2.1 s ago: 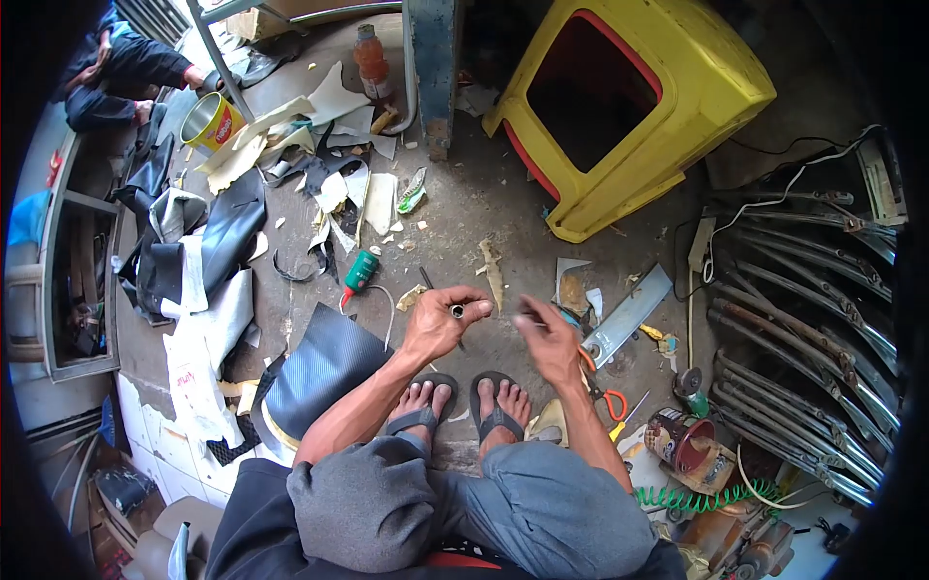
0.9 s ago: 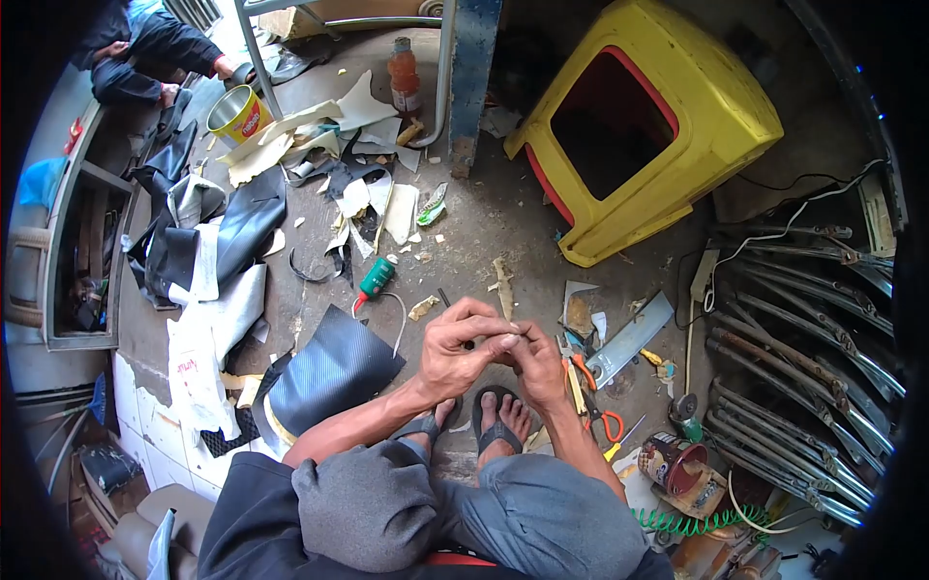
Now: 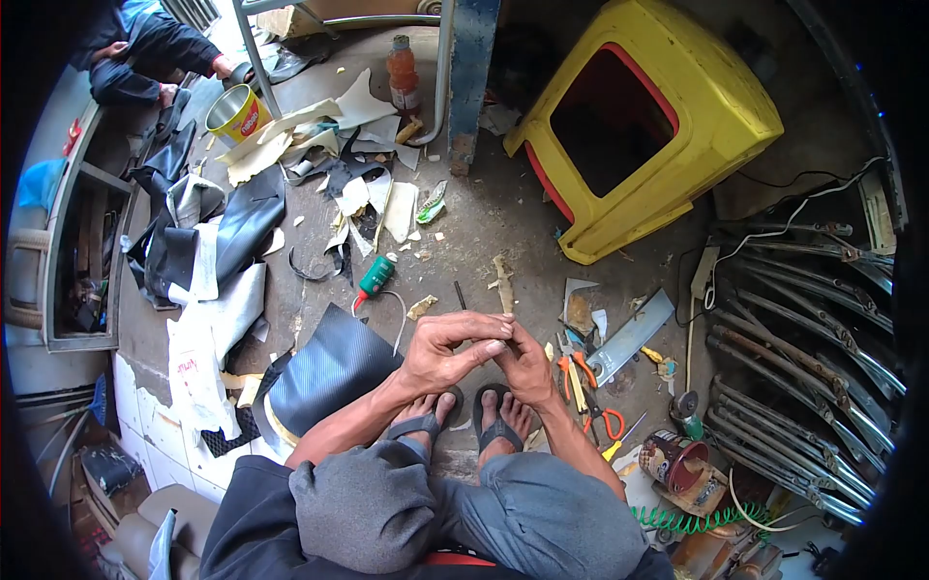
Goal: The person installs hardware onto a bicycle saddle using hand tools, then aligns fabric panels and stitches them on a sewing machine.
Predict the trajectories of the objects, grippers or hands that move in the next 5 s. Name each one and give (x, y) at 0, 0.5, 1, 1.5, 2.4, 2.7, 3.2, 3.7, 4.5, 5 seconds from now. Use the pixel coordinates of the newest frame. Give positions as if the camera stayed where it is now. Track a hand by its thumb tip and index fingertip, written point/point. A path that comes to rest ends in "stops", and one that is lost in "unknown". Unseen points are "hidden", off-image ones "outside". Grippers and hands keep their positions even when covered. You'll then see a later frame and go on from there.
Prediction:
small round metal socket: (483, 339) (490, 337) (499, 334) (501, 333) hidden hidden hidden (524, 315) stops
yellow-handled screwdriver: (615, 447) (615, 447) (615, 447) (615, 447) (615, 447) (615, 447) (615, 447) (677, 412) (651, 354) (626, 336)
left hand: (495, 348)/(506, 335) (494, 351)/(502, 326) (501, 348)/(508, 323) (502, 347)/(508, 322) (489, 337)/(501, 336) (499, 327)/(501, 339) (521, 315)/(527, 322) (533, 329)/(540, 321) stops
right hand: (488, 345)/(484, 322) (502, 339)/(498, 326) (520, 337)/(524, 324) (512, 342)/(509, 324) (627, 363)/(637, 346) (645, 411)/(653, 401) (610, 438)/(624, 438) (674, 393)/(676, 351) (595, 334)/(587, 331) (569, 322)/(566, 319)

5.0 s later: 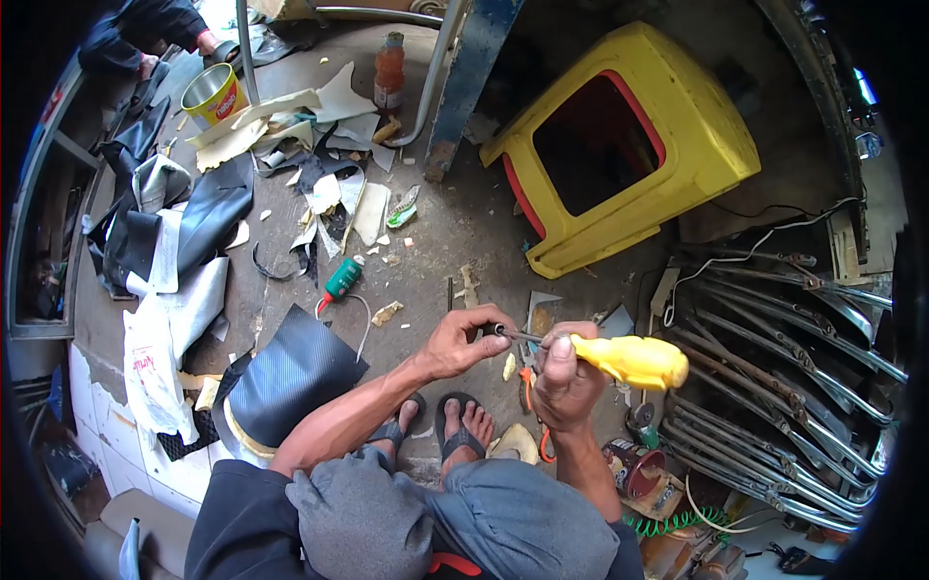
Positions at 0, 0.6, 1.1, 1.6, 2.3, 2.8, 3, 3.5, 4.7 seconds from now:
small round metal socket: (498, 329) (498, 331) (485, 329) (458, 343) (502, 371) hidden hidden hidden hidden
thin black metal rod: (450, 296) (450, 296) (450, 296) (450, 296) (521, 344) (562, 371) (594, 392) (582, 399) (582, 399)
yellow-handled screwdriver: (607, 355) (589, 349) (665, 401) (550, 404) (542, 415) (536, 423) (536, 423) hidden hidden
black textured vinyl panel: (295, 371) (295, 371) (295, 371) (295, 371) (295, 371) (301, 373) (291, 379) (296, 379) (326, 358)
left hand: (507, 343)/(513, 333) (505, 344)/(511, 336) (498, 340)/(502, 335) (469, 359)/(473, 354) (493, 315)/(508, 358) (250, 389)/(235, 376) (407, 410)/(390, 400) (398, 413)/(392, 396) (399, 415)/(382, 398)
right hand: (553, 340)/(548, 336) (527, 337)/(532, 330) (614, 379)/(597, 368) (544, 431)/(552, 439) (500, 382)/(504, 363) (559, 390)/(565, 378) (586, 406)/(598, 398) (516, 361)/(528, 342) (528, 407)/(559, 390)

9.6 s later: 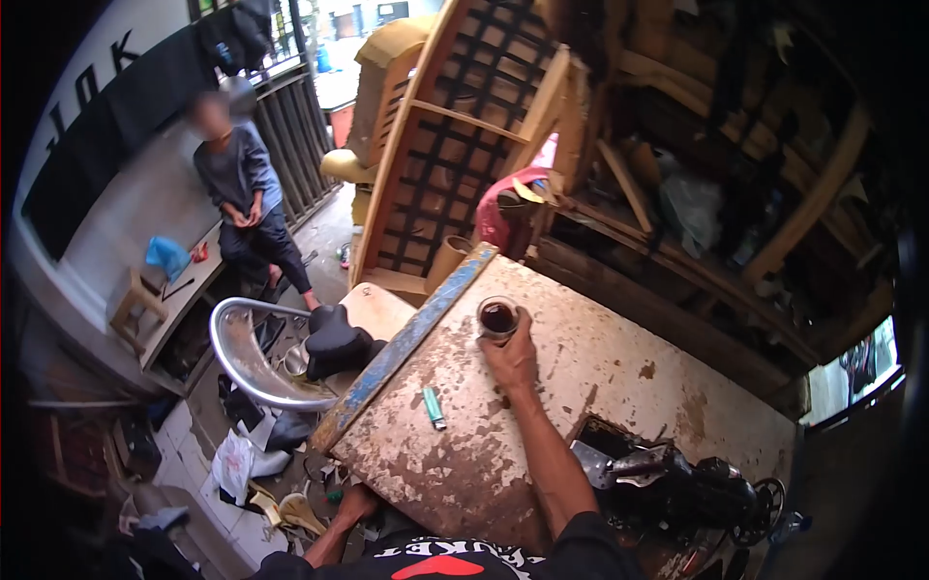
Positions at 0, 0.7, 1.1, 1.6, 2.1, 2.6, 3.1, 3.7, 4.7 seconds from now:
black textured vinyl panel: hidden (291, 458) (450, 551) (488, 497) (477, 540) (476, 511) (494, 510) (509, 518) (501, 527)
light grey fabric strip: hidden hidden hidden (447, 428) (419, 538) (489, 503) (498, 523) (503, 527) (492, 539)
green lighter: (434, 407) (427, 415) (598, 520) (615, 538) stops
left hand: (380, 496)/(379, 485) (290, 449)/(286, 439) (438, 530)/(440, 511) (493, 385)/(480, 373) (504, 537)/(495, 522) (476, 461)/(480, 452) (522, 490)/(532, 478) (526, 486)/(537, 479) (516, 525)/(524, 510)
right hand: (481, 342)/(520, 307) (430, 432)/(441, 422) (587, 532)/(604, 523) (524, 537)/(542, 516) (464, 535)/(510, 490) (513, 515)/(520, 505) (523, 529)/(537, 515) (526, 530)/(527, 522) (528, 546)/(531, 533)

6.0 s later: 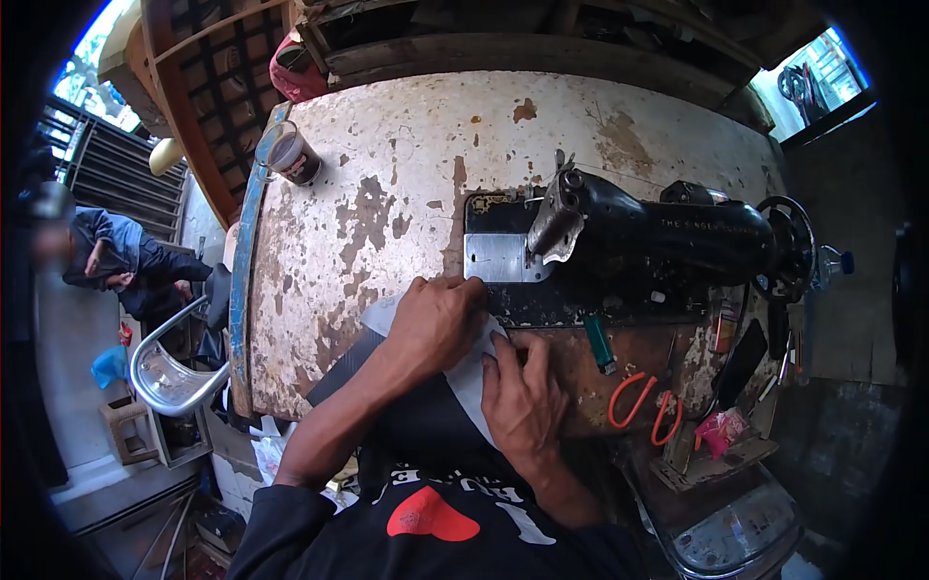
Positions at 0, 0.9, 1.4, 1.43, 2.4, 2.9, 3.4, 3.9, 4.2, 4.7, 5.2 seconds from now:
black textured vinyl panel: (402, 389) (398, 394) (397, 398) (396, 398) (386, 409) (389, 416) stops
light grey fabric strip: (467, 370) (464, 370) (463, 371) (462, 371) (454, 372) (447, 376) (444, 379) (440, 386) (441, 385) (442, 386) (440, 394)
left hand: (475, 314)/(473, 303) (453, 302)/(436, 301) (442, 296)/(427, 297) (442, 296)/(427, 297) (412, 304)/(397, 312) (388, 334)/(374, 327) (373, 341)/(356, 336) (374, 340)/(356, 336) (370, 341)/(352, 336) (361, 341)/(342, 335) (385, 379)/(360, 353)
right hand: (496, 363)/(500, 339) (487, 344)/(477, 315) (478, 339)/(475, 306) (474, 339)/(471, 307) (453, 334)/(456, 324) (448, 333)/(424, 302) (435, 335)/(420, 312) (403, 340)/(411, 332) (408, 337)/(386, 320) (408, 340)/(393, 327) (404, 353)/(403, 341)

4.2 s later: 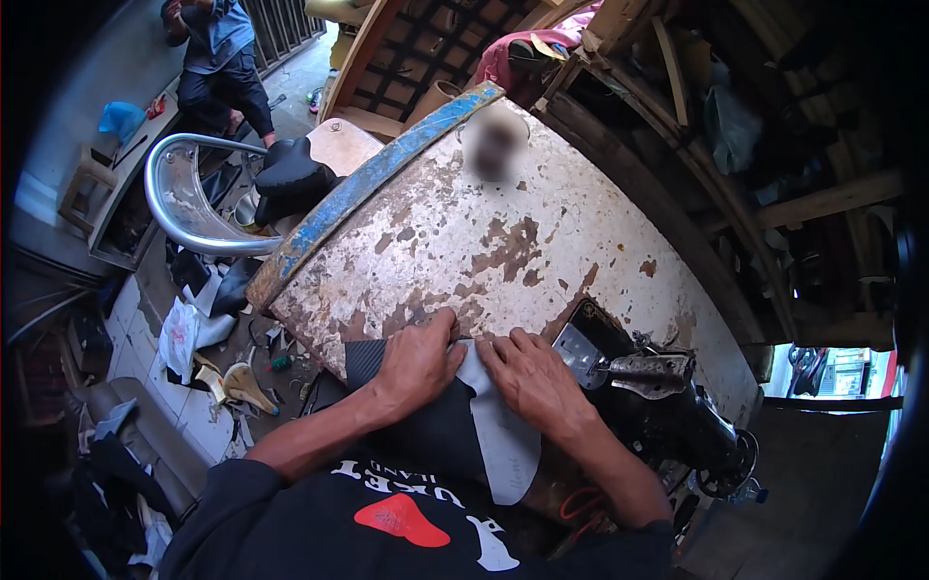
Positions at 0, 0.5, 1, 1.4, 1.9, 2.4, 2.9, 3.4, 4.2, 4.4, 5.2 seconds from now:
black textured vinyl panel: (431, 415) (431, 417) (428, 415) (421, 380) (470, 362) (488, 361) (491, 355) (525, 351) (535, 360) (532, 359) (554, 342)
light grey fabric strip: (499, 420) (498, 422) (495, 426) (482, 417) (490, 426) (500, 424) (505, 419) (518, 416) (517, 421) (516, 421) (533, 413)
left hand: (460, 347)/(446, 331) (451, 341)/(438, 323) (453, 386)/(454, 353) (458, 389)/(480, 357) (493, 389)/(530, 382) (501, 392)/(543, 386) (491, 392)/(544, 390) (510, 381)/(552, 396) (504, 380)/(547, 405) (505, 378)/(548, 404) (532, 366)/(578, 388)
right hand: (500, 369)/(488, 343) (498, 371)/(488, 351) (490, 379)/(487, 367) (501, 388)/(503, 372) (536, 416)/(545, 390) (538, 423)/(554, 398) (530, 432)/(552, 408) (533, 442)/(559, 417) (532, 445)/(553, 420) (529, 444)/(552, 419) (557, 428)/(573, 410)

